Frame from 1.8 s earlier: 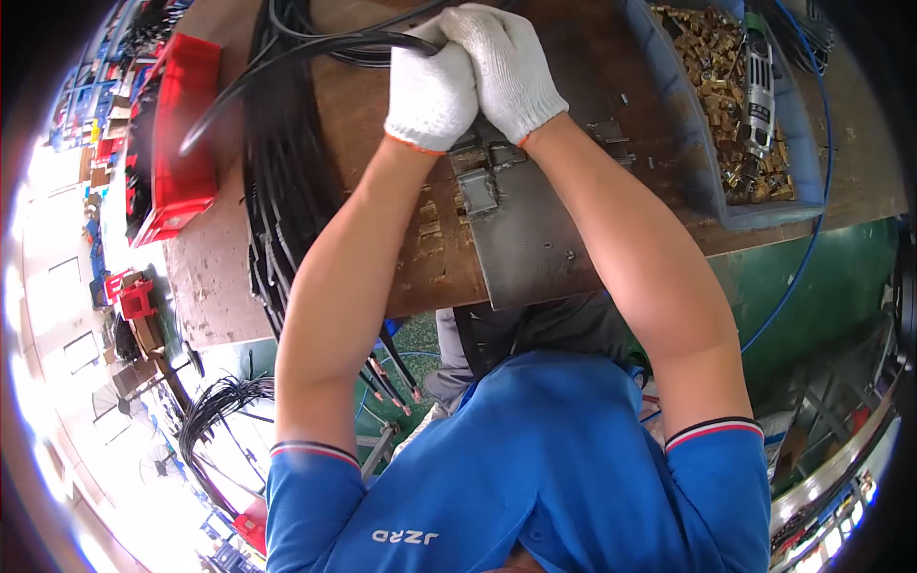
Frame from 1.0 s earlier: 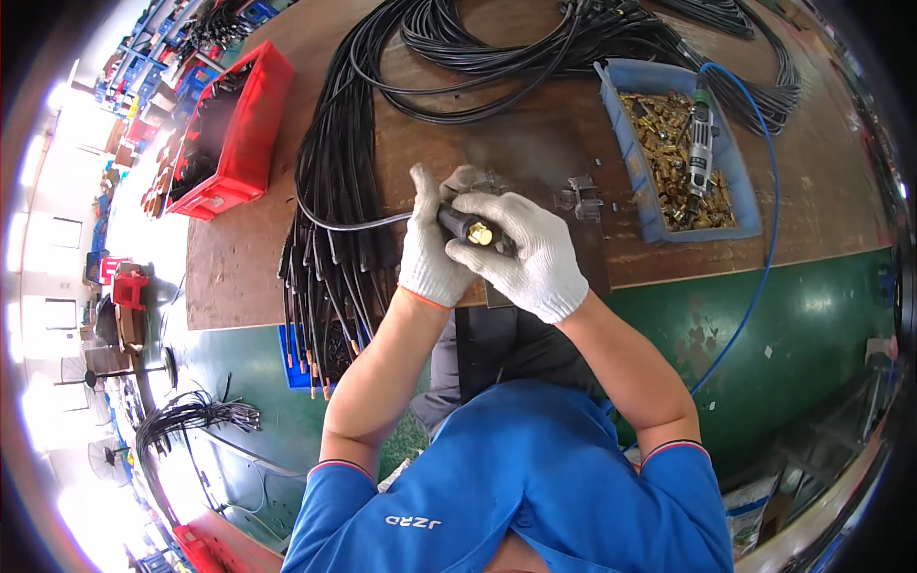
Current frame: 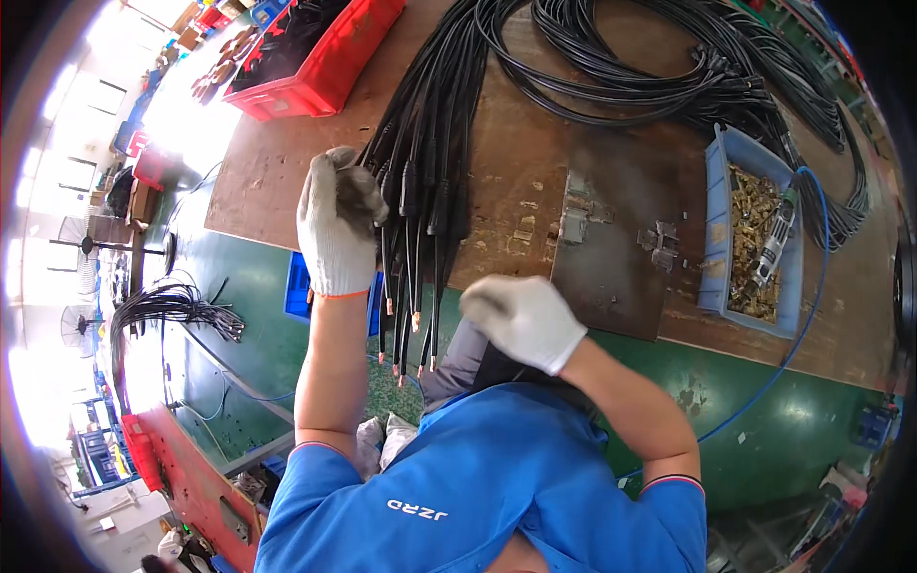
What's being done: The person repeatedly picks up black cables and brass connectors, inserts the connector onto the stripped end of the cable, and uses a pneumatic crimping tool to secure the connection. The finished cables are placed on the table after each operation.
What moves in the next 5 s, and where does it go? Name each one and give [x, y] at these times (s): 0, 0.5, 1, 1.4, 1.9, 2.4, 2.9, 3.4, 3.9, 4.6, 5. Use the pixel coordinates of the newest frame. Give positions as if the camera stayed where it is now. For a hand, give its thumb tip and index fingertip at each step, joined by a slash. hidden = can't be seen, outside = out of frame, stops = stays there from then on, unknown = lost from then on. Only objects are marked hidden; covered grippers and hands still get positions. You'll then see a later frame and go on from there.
black cable with rubber sleeve: hidden [440, 292] [504, 262] [412, 186] [410, 184] [411, 181] [411, 174] [410, 177] [407, 174] [412, 170] [417, 169]
brass connector: hidden hidden hidden hidden hidden [742, 172] [602, 212] [592, 212] [579, 216] [574, 203] [575, 202]
left hand: [313, 162]/[349, 154] [419, 201]/[433, 195] [470, 260]/[488, 243] [512, 254]/[526, 238] [524, 237]/[535, 221] [532, 232]/[559, 213] [537, 223]/[571, 197] [536, 218]/[569, 192] [547, 222]/[562, 203] [556, 209]/[553, 199] [557, 209]/[555, 199]
right hand: [470, 308]/[471, 302] [429, 332]/[458, 335] [529, 287]/[536, 274] [542, 265]/[558, 260] [732, 188]/[728, 171] [768, 161]/[760, 153] [625, 214]/[615, 200] [613, 209]/[589, 200] [592, 211]/[586, 206] [586, 204]/[590, 195] [587, 203]/[593, 190]

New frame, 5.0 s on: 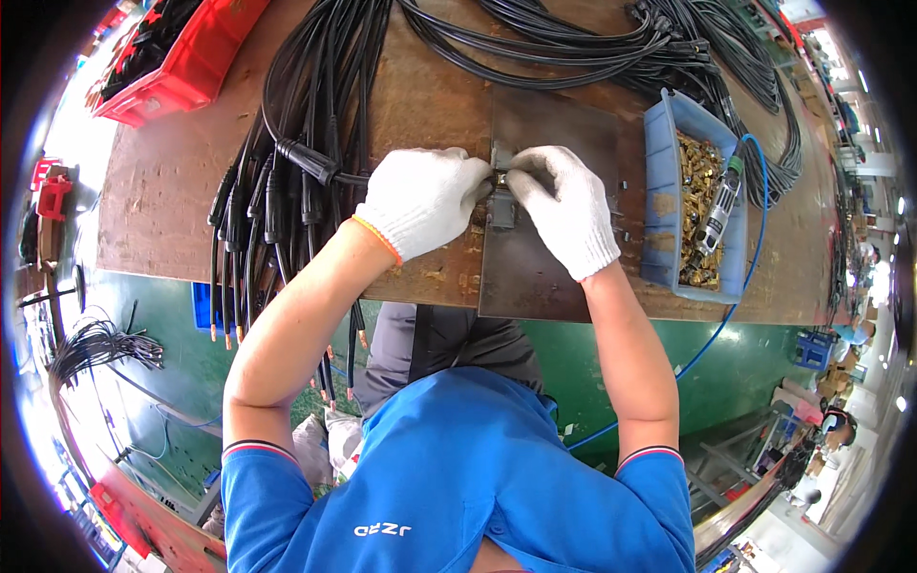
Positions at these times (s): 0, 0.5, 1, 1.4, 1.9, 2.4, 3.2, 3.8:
pneumatic tool with blue hose: [722, 206] [731, 190] [780, 214] [670, 135] [620, 116] [587, 115] [580, 116] [757, 165]
right hand: [515, 179]/[520, 162] [711, 195]/[742, 182] [801, 196]/[787, 182] [653, 95]/[666, 76] [543, 139]/[561, 85] [541, 117]/[525, 91] [566, 97]/[541, 79] [770, 123]/[759, 134]

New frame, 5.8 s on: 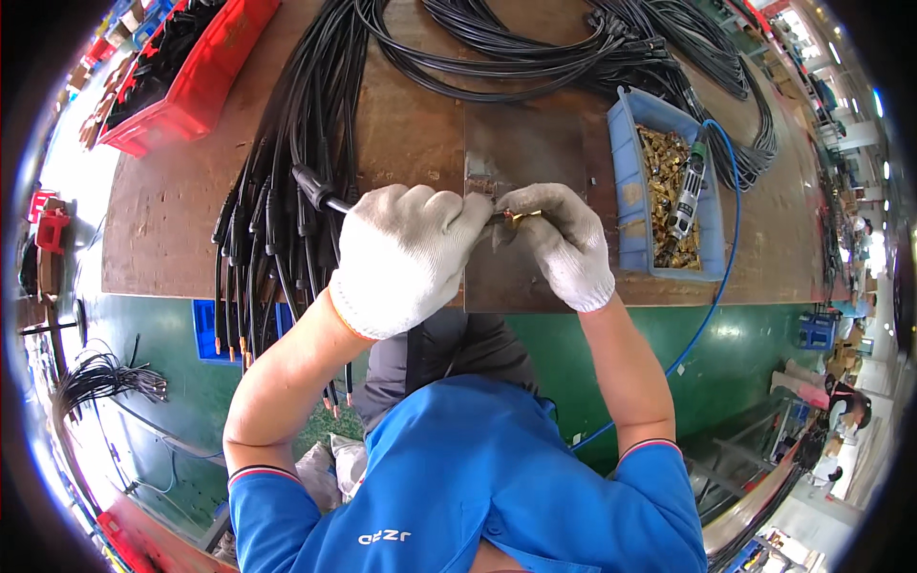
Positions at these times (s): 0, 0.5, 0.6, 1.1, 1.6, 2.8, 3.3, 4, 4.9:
black cable with rubber sleeve: [315, 189] [322, 189] [322, 190] [372, 185] [449, 236] [482, 246] [466, 205] [429, 56] [429, 154]
brass connector: [519, 216] [519, 215] [520, 212] [566, 195] [525, 247] [507, 251] hidden hidden [471, 164]
left hand: [467, 232]/[474, 213] [481, 231]/[483, 209] [485, 237]/[487, 210] [360, 203]/[372, 159] [441, 261]/[445, 209] [458, 264]/[478, 219] [467, 214]/[522, 136] [486, 75]/[485, 94] [374, 96]/[428, 128]
right hand: [521, 223]/[511, 204] [530, 217]/[514, 203] [532, 209]/[517, 196] [578, 194]/[562, 180] [532, 262]/[533, 238] [511, 255]/[515, 238] [482, 188]/[474, 182] [500, 63]/[469, 68] [511, 165]/[509, 135]

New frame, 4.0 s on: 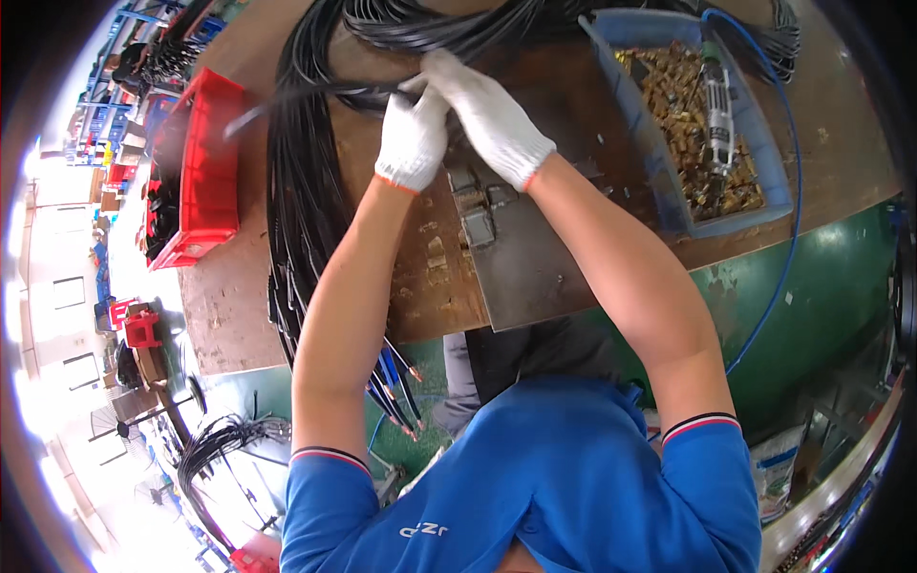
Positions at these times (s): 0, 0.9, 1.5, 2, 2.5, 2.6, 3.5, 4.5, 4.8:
black cable with rubber sleeve: [365, 95] [409, 189] [372, 321] hidden hidden hidden hidden hidden hidden
black cable with rubber sleeve: hidden hidden hidden hidden [374, 287] [374, 287] [299, 229] [309, 230] [309, 231]
brass connector: hidden [455, 180] [400, 328] hidden hidden hidden hidden hidden hidden
left hand: [437, 79]/[449, 96] [327, 166]/[397, 164] [333, 253]/[405, 223] [293, 361]/[341, 331] [274, 403]/[298, 386] [278, 398]/[303, 379] [418, 278]/[438, 248] [461, 240]/[475, 215] [456, 241]/[477, 214]
right hand: [422, 71]/[413, 82] [475, 177]/[476, 137] [379, 365]/[366, 342] [508, 271]/[501, 250] [446, 325]/[448, 323] [425, 324]/[438, 331] [467, 275]/[493, 266] [692, 124]/[688, 117] [697, 122]/[689, 111]

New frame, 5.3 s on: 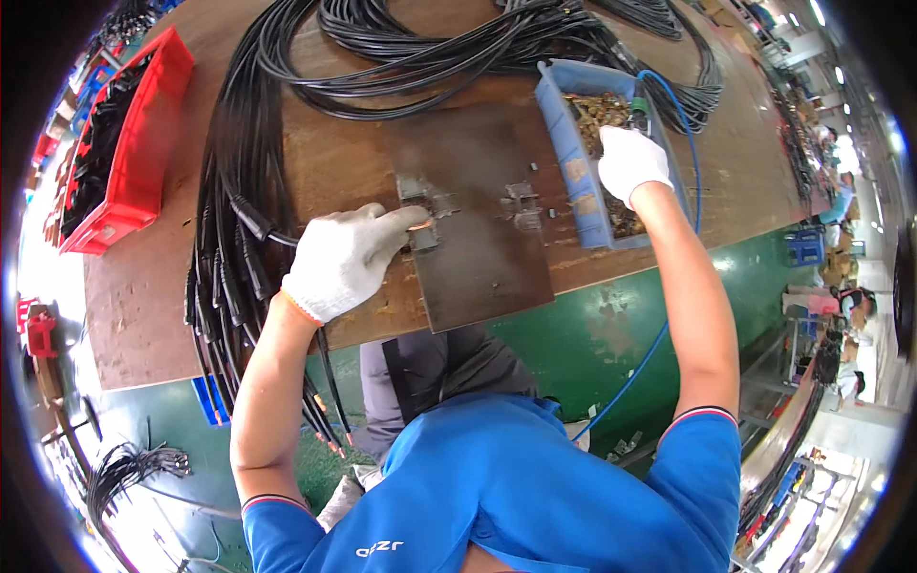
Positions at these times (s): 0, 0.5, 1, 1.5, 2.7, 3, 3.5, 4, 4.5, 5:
brass connector: hidden [497, 185] [444, 196] [443, 199] [417, 208] [417, 210] [423, 206] stops
pneumatic tool with blue hose: [639, 123] [639, 123] [639, 123] [639, 123] [639, 123] [639, 123] [639, 123] [648, 130] [599, 116] [469, 119]
left hand: [396, 240]/[422, 213] [390, 238]/[418, 209] [390, 224]/[416, 184] [389, 225]/[417, 186] [398, 221]/[397, 207] stops
right hand: [609, 153]/[611, 150] [505, 173]/[488, 162] [465, 184]/[439, 179] [462, 188]/[436, 188] [427, 202]/[430, 190] [427, 202]/[428, 189] [452, 196]/[453, 185] [634, 144]/[652, 124] [655, 58]/[625, 40] [456, 113]/[453, 75]

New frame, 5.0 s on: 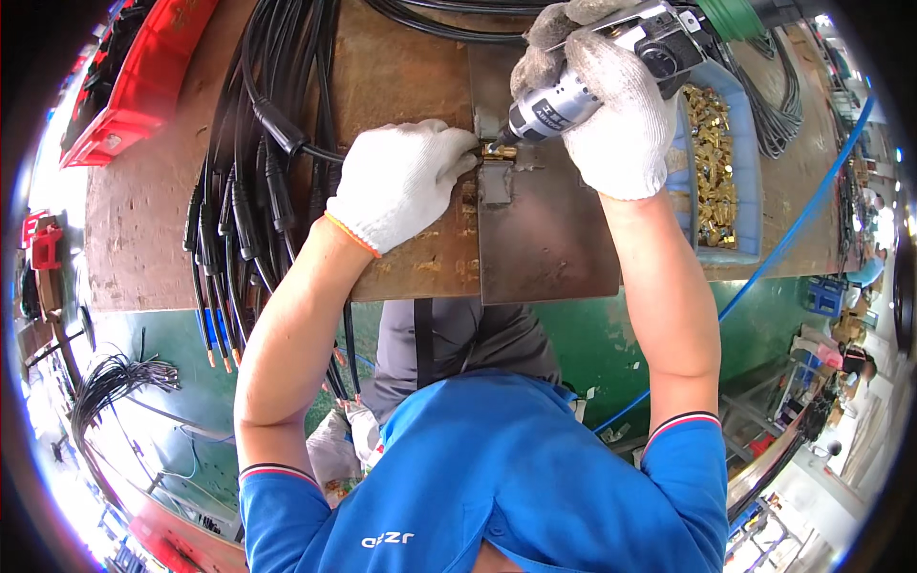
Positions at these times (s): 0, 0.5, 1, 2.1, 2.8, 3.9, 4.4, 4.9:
black cable with rubber sleeve: [279, 126] [279, 126] [280, 127] [279, 126] [281, 125] [414, 150] [442, 170] [451, 180]
brass connector: [499, 150] [496, 152] [499, 154] [507, 158] [509, 149] [537, 157] [527, 168] [500, 182]
pneumatic tool with blue hose: [616, 69] [573, 59] [578, 79] [736, 147] [738, 165] stops
left hand: [466, 160]/[465, 143] [461, 160]/[458, 148] [462, 157]/[461, 152] [469, 167]/[475, 147] [476, 162]/[473, 142] [407, 179]/[417, 111] [429, 197]/[436, 140] [453, 213]/[454, 148]
right hand: [597, 54]/[596, 10] [492, 137]/[484, 70] [507, 70]/[519, 47] [731, 116]/[735, 120] [527, 150]/[512, 131] [545, 185]/[533, 134] [538, 189]/[541, 162] [521, 203]/[519, 181]

